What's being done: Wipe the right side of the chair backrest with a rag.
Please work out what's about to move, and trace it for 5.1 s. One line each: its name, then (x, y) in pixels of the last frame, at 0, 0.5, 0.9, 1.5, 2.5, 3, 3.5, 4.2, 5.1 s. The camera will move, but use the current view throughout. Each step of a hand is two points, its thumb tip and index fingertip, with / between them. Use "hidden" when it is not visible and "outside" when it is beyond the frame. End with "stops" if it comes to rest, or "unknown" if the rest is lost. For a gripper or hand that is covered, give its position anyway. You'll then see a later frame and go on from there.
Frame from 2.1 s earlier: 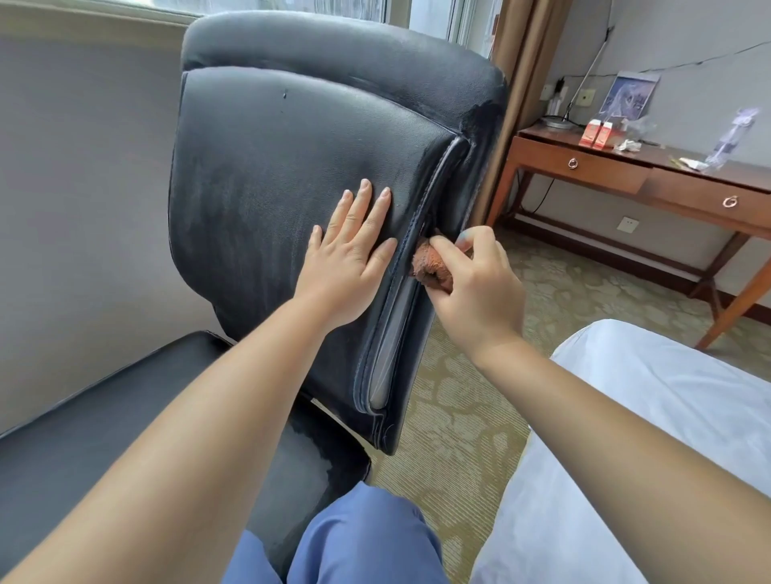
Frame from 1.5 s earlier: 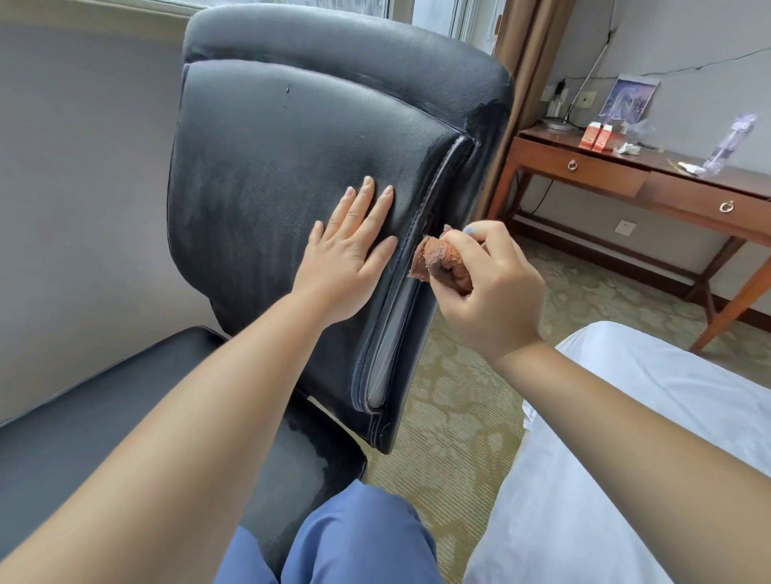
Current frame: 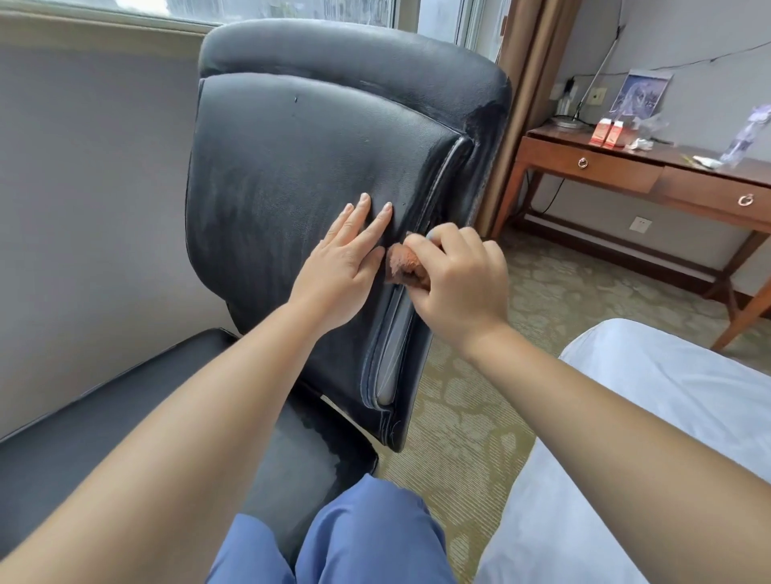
brown rag: (408, 265) (395, 306) (397, 298) (383, 335) (372, 327) (372, 350) (373, 361) (377, 341) (398, 281)
left hand: (377, 245)/(387, 198) (375, 257)/(383, 210) (373, 266)/(379, 218) (367, 288)/(371, 240) (342, 330)/(349, 271) (341, 345)/(340, 288) (333, 384)/(341, 327) (331, 378)/(344, 314) (356, 310)/(355, 253)
right hand: (411, 270)/(413, 243) (403, 319)/(399, 283) (396, 302)/(399, 274) (390, 335)/(387, 307) (383, 322)/(374, 304) (376, 347)/(371, 321) (373, 355)/(369, 337) (379, 340)/(375, 316) (397, 283)/(398, 260)

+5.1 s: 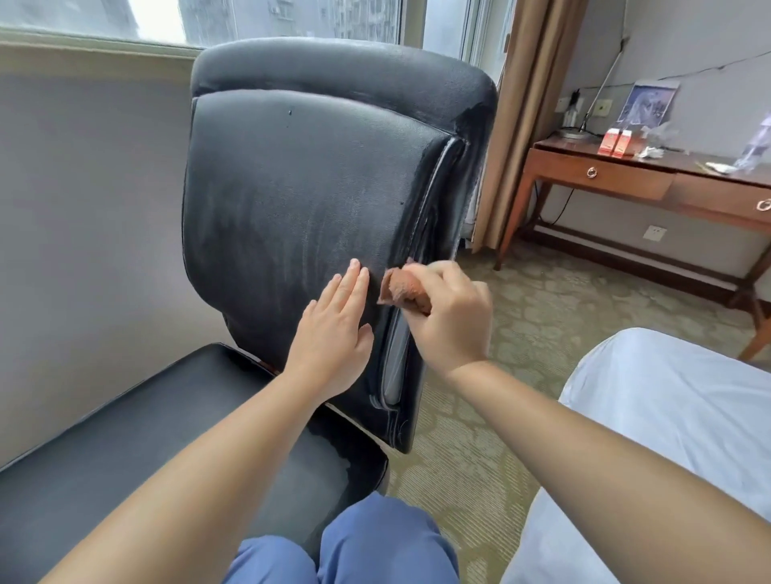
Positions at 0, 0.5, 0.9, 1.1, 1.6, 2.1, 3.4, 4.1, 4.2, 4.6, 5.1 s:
brown rag: (405, 289) (424, 301) (440, 244) (423, 289) (444, 230) (431, 236) (425, 291) (422, 272) (414, 274) (398, 335) (408, 307)
left hand: (363, 320)/(362, 262) (400, 303)/(375, 237) (398, 301)/(378, 236) (397, 303)/(377, 237) (403, 301)/(376, 233) (403, 295)/(381, 225) (403, 310)/(378, 230) (401, 317)/(378, 233) (400, 327)/(378, 233) (385, 345)/(378, 239) (384, 348)/(376, 240)
right hand: (404, 291)/(405, 268) (421, 313)/(426, 284) (452, 251)/(450, 227) (443, 290)/(436, 266) (460, 236)/(456, 213) (443, 252)/(445, 221) (433, 308)/(434, 274) (418, 283)/(427, 258) (410, 278)/(415, 262) (392, 340)/(401, 318) (405, 313)/(414, 290)

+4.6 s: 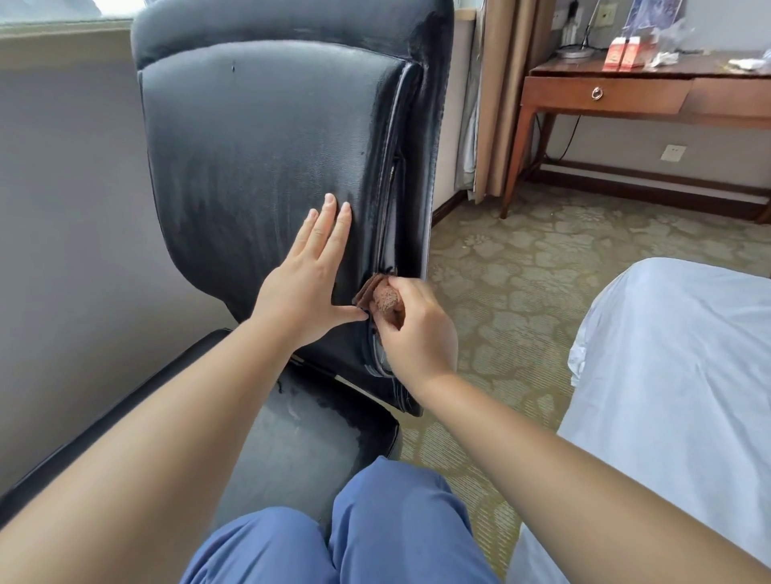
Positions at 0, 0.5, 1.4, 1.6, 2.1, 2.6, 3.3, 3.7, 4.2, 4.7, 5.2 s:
brown rag: (382, 299) (387, 267) (396, 311) (397, 344) (404, 281) (402, 328) (402, 331) (401, 355) (383, 337) (397, 371) (393, 334)
left hand: (369, 310)/(342, 196) (369, 314)/(340, 199) (372, 334)/(336, 231) (375, 333)/(335, 231) (376, 333)/(337, 237) (374, 330)/(337, 237) (368, 334)/(341, 268) (369, 330)/(338, 268) (353, 368)/(339, 278) (363, 366)/(338, 285) (353, 373)/(336, 286)
right hand: (376, 304)/(383, 280) (384, 274)/(391, 247) (397, 325)/(399, 295) (405, 363)/(403, 335) (415, 294)/(413, 266) (414, 336)/(408, 319) (407, 348)/(407, 319) (414, 373)/(406, 349) (378, 345)/(383, 318) (410, 380)/(402, 360) (394, 344)/(402, 320)

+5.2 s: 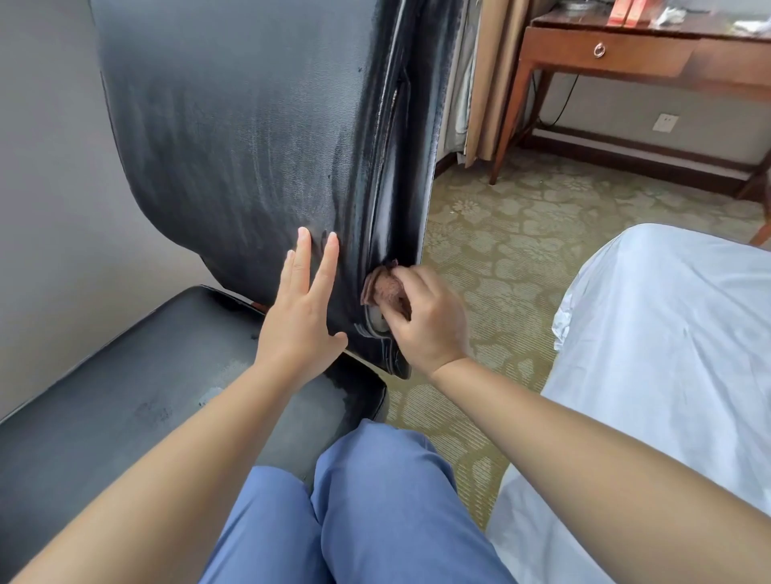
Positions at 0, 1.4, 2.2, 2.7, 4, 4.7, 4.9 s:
brown rag: (385, 289) (393, 345) (375, 324) (378, 329) (383, 317) (359, 330) (369, 332)
left hand: (341, 330)/(326, 231) (354, 352)/(325, 269) (332, 359)/(327, 268) (352, 357)/(336, 276) (335, 338)/(324, 262) (315, 344)/(314, 268) (320, 348)/(315, 274)
right hand: (386, 299)/(395, 274) (412, 349)/(401, 340) (378, 329)/(381, 303) (385, 332)/(385, 312) (397, 302)/(386, 296) (353, 313)/(361, 314) (366, 310)/(371, 316)

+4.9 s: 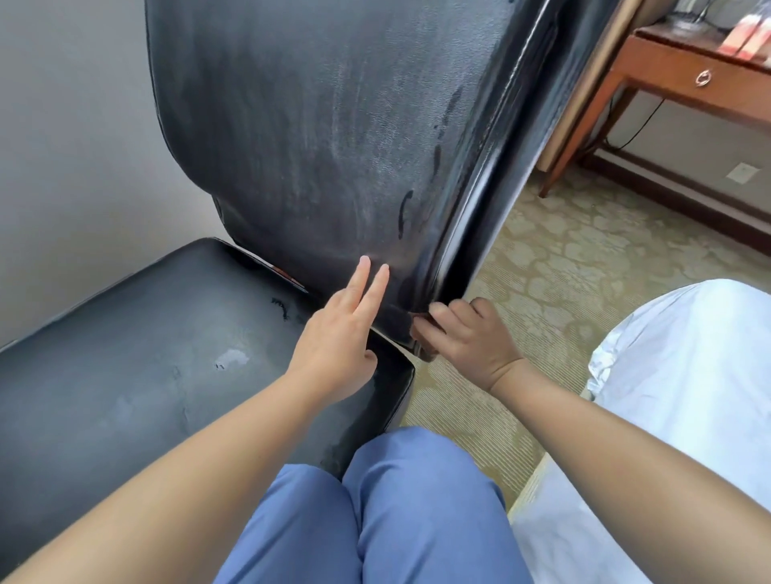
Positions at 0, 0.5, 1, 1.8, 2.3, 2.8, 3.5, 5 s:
brown rag: (423, 335) (431, 337) (434, 350) (419, 364) (429, 358) (429, 369) (430, 371) (441, 342)
left hand: (366, 341)/(382, 257) (373, 354)/(382, 269) (370, 367)/(385, 287) (370, 392)/(375, 351) (377, 425)/(377, 358) (376, 428)/(383, 353) (377, 429)/(384, 352) (382, 380)/(394, 328)
right hand: (427, 311)/(427, 317) (446, 322)/(431, 317) (459, 351)/(440, 334) (430, 354)/(424, 354) (445, 342)/(427, 336) (441, 367)/(429, 358) (442, 368)/(426, 347) (458, 342)/(445, 311)

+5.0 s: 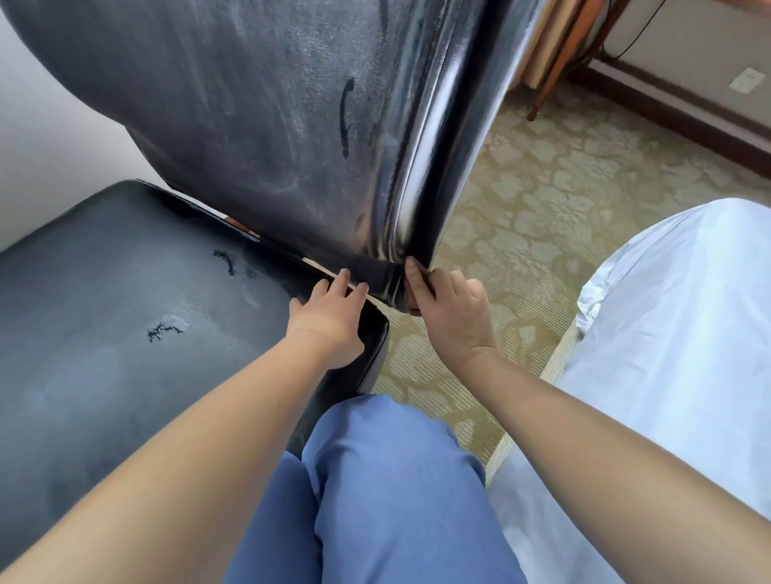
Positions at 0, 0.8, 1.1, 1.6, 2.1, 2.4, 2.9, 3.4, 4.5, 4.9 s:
brown rag: (416, 290) (397, 313) (392, 320) (407, 298) (398, 320) (408, 297) (454, 188) outside outside outside
left hand: (350, 337)/(361, 276) (361, 364)/(357, 301) (366, 364)/(359, 304) (362, 372)/(353, 305) (363, 375)/(359, 302) (354, 362)/(350, 293) (362, 277)/(343, 260) (414, 140)/outside outside outside
right hand: (436, 289)/(419, 253) (414, 325)/(395, 292) (400, 329)/(382, 297) (428, 286)/(403, 277) (421, 326)/(397, 299) (434, 294)/(405, 269) (498, 161)/(458, 145) (514, 20)/outside outside outside

